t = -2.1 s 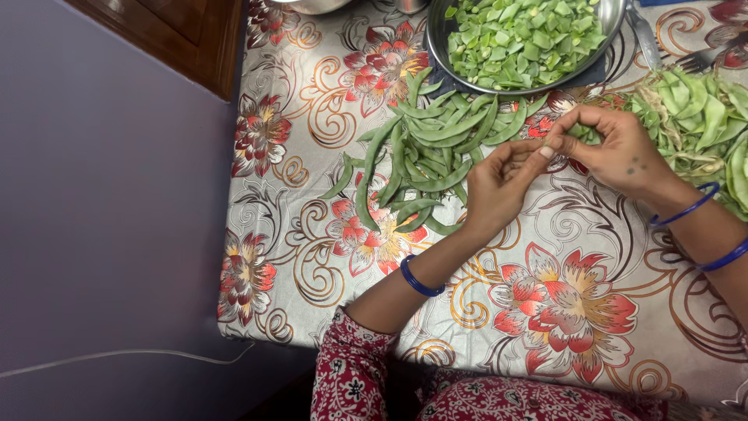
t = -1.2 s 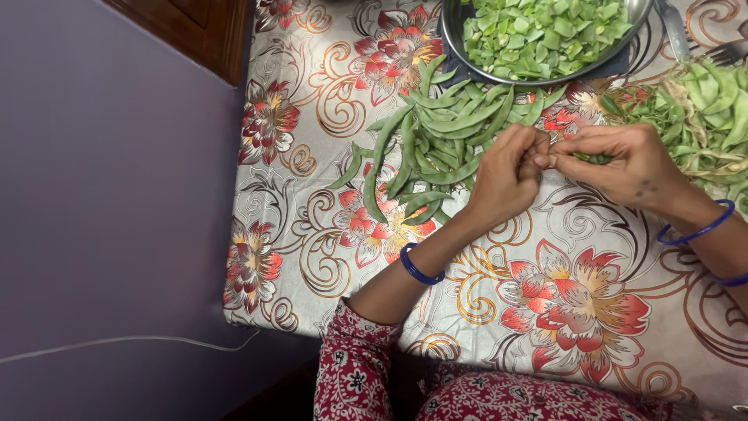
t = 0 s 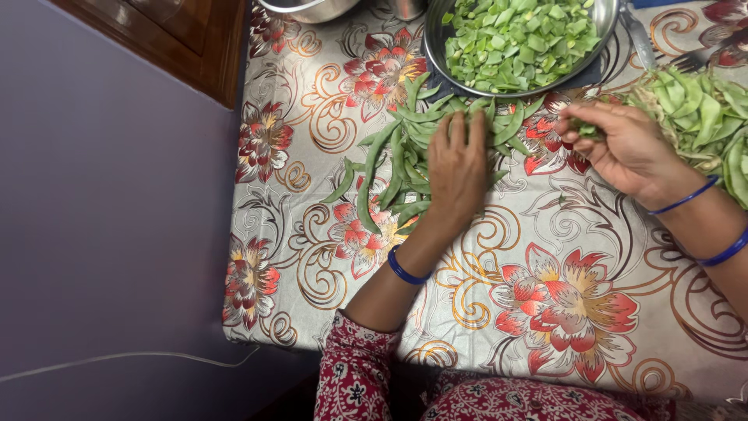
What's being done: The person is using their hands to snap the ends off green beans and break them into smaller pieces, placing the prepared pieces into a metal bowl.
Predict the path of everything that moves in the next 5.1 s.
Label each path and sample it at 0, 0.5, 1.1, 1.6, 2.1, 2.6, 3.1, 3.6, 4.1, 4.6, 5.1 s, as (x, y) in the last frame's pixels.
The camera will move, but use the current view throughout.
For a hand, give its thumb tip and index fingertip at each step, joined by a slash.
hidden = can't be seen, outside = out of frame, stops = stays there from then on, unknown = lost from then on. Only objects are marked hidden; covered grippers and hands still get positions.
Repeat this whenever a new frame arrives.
green bean pieces: (587, 130) (549, 24) hidden hidden hidden hidden hidden hidden hidden hidden hidden
flat green bean pod: hidden (497, 114) (535, 137) (535, 204) (519, 200) (518, 208) (537, 198) (534, 162) (515, 163) (495, 177) (537, 156)
left hand: (478, 145)/(481, 113) (484, 132)/(483, 101) (530, 141)/(534, 127) (544, 162)/(542, 157) (538, 165)/(545, 179) (541, 178)/(543, 192) (553, 169)/(562, 169) (541, 159)/(542, 149) (506, 125)/(514, 121) (475, 118)/(491, 111) (548, 161)/(547, 144)
right hand: (582, 110)/(570, 116) (549, 55)/(537, 1) (562, 119)/(557, 119) (554, 149)/(553, 149) (568, 166)/(552, 163) (563, 165)/(555, 176) (565, 138)/(562, 147) (561, 148)/(561, 151) (555, 160)/(556, 163) (663, 147)/(659, 142) (588, 144)/(586, 131)

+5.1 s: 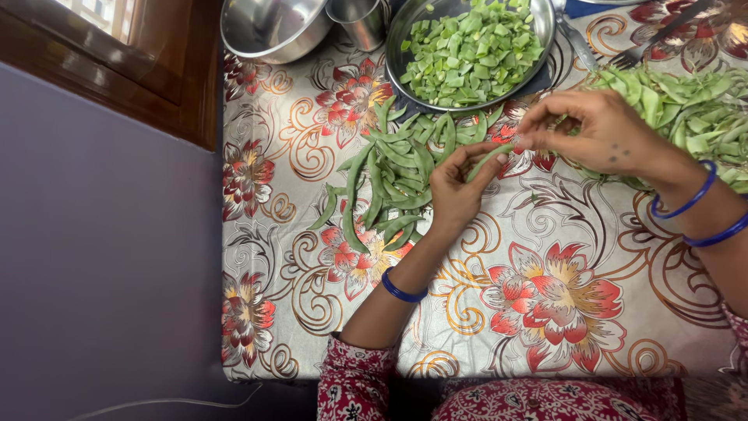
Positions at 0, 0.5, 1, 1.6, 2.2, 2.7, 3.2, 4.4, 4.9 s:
flat green bean pod: (487, 158) (506, 178) (502, 176) (511, 177) (525, 175) (526, 182) (512, 158) (498, 187) (497, 163)
left hand: (499, 161)/(496, 146) (522, 179)/(519, 163) (522, 175)/(516, 146) (518, 177)/(510, 173) (497, 162)/(490, 156) (500, 174)/(499, 173) (471, 153)/(477, 141) (497, 167)/(512, 167) (499, 165)/(506, 152)
right hand: (527, 141)/(524, 130) (533, 144)/(528, 144) (557, 108)/(556, 115) (606, 82)/(595, 73) (510, 164)/(504, 152) (518, 157)/(510, 154) (530, 129)/(526, 118) (510, 152)/(510, 153) (527, 128)/(513, 127)

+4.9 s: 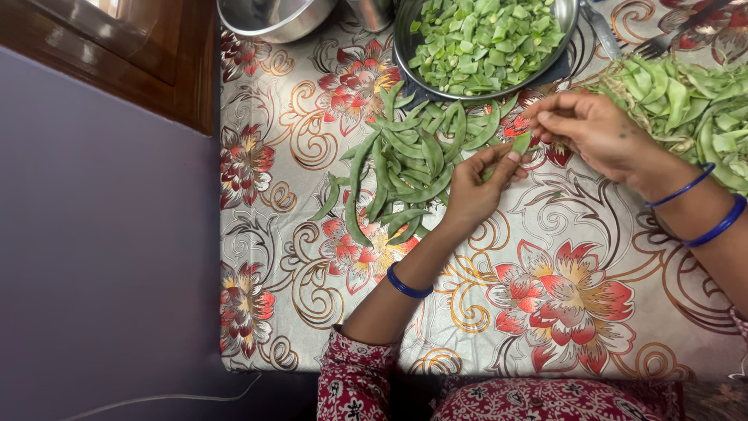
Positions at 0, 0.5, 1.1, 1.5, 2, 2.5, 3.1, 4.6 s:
flat green bean pod: (510, 153) (515, 169) (506, 151) (503, 161) (522, 177) (529, 185) (534, 153) (540, 141)
left hand: (512, 155)/(520, 141) (514, 160)/(528, 166) (509, 157)/(518, 143) (513, 159)/(520, 156) (518, 177)/(510, 187) (507, 192)/(496, 210) (528, 165)/(538, 167) (509, 160)/(517, 161)
right hand: (544, 116)/(529, 114) (523, 145)/(521, 147) (553, 105)/(541, 104) (518, 149)/(519, 142) (522, 156)/(523, 159) (529, 165)/(526, 173) (544, 116)/(531, 133) (517, 152)/(514, 151)

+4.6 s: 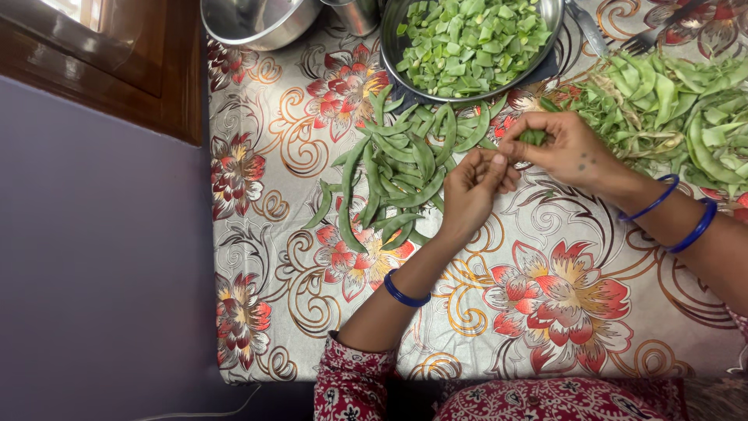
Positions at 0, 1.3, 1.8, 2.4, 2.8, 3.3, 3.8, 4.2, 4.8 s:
left hand: (499, 158)/(507, 159) (524, 185)/(515, 180) (419, 155)/(419, 127) (498, 161)/(496, 154) (512, 176)/(513, 167) (512, 176)/(509, 169) (511, 180)/(506, 173) (505, 171)/(508, 167) (504, 169)/(505, 167)
right hand: (507, 150)/(504, 149) (454, 65)/(429, 32) (516, 148)/(501, 142) (535, 164)/(548, 139) (536, 164)/(547, 146) (527, 166)/(518, 157) (521, 174)/(519, 161) (530, 160)/(520, 153) (525, 162)/(516, 152)

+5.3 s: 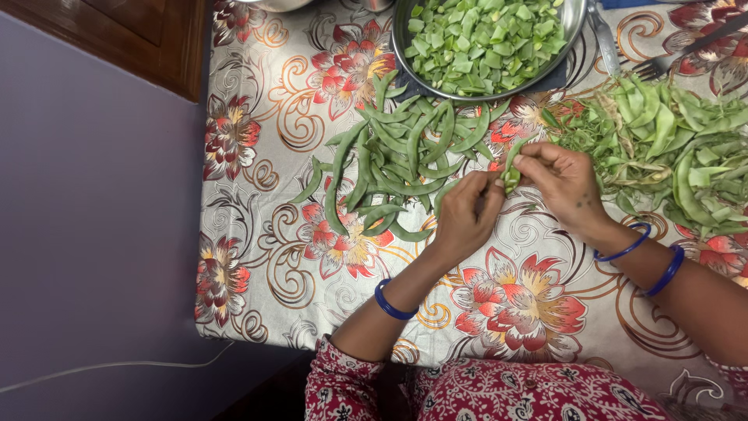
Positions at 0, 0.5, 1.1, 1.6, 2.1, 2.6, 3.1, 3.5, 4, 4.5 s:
flat green bean pod: (512, 164) (516, 170) (508, 162) (507, 163) (510, 164) (506, 164) (504, 158) (505, 154) (493, 147) (490, 145)
left hand: (498, 185)/(497, 183) (501, 190)/(498, 191) (492, 181)/(491, 181) (480, 174)/(487, 180) (487, 177)/(489, 179) (481, 173)/(487, 180) (485, 175)/(487, 177) (489, 175)/(490, 171) (484, 174)/(489, 169) (481, 174)/(482, 165)
right hand: (520, 157)/(510, 158) (526, 154)/(511, 152) (515, 167)/(504, 158) (525, 162)/(512, 156) (524, 163)/(512, 155) (518, 170)/(508, 153) (512, 168)/(518, 153) (508, 177)/(509, 167) (506, 177)/(504, 168) (519, 169)/(519, 164)

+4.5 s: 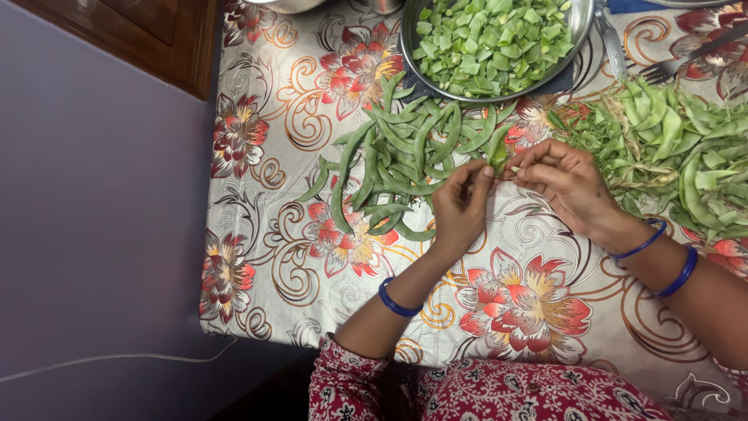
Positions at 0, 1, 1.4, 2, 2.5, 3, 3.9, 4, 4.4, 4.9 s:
flat green bean pod: hidden hidden hidden hidden hidden (506, 167) (525, 210) (512, 184) (457, 151) (473, 161)
small bunch of green beans: (392, 91) (402, 90) (392, 127) (424, 111) (414, 121) (403, 131) stops
left hand: (487, 174)/(489, 165) (418, 98)/(393, 57) (398, 143)/(402, 132) (439, 113)/(423, 107) (432, 167)/(436, 151) (508, 176)/(514, 155) (517, 177)/(518, 173) (499, 165)/(496, 162) (442, 132)/(440, 131) (445, 127)/(449, 123)
right hand: (526, 170)/(526, 164) (514, 181)/(520, 206) (515, 185)/(522, 207) (512, 184)/(521, 208) (513, 189)/(521, 211) (549, 158)/(542, 146) (541, 169)/(533, 165) (536, 162)/(540, 165) (643, 106)/(647, 113) (641, 99)/(669, 103)

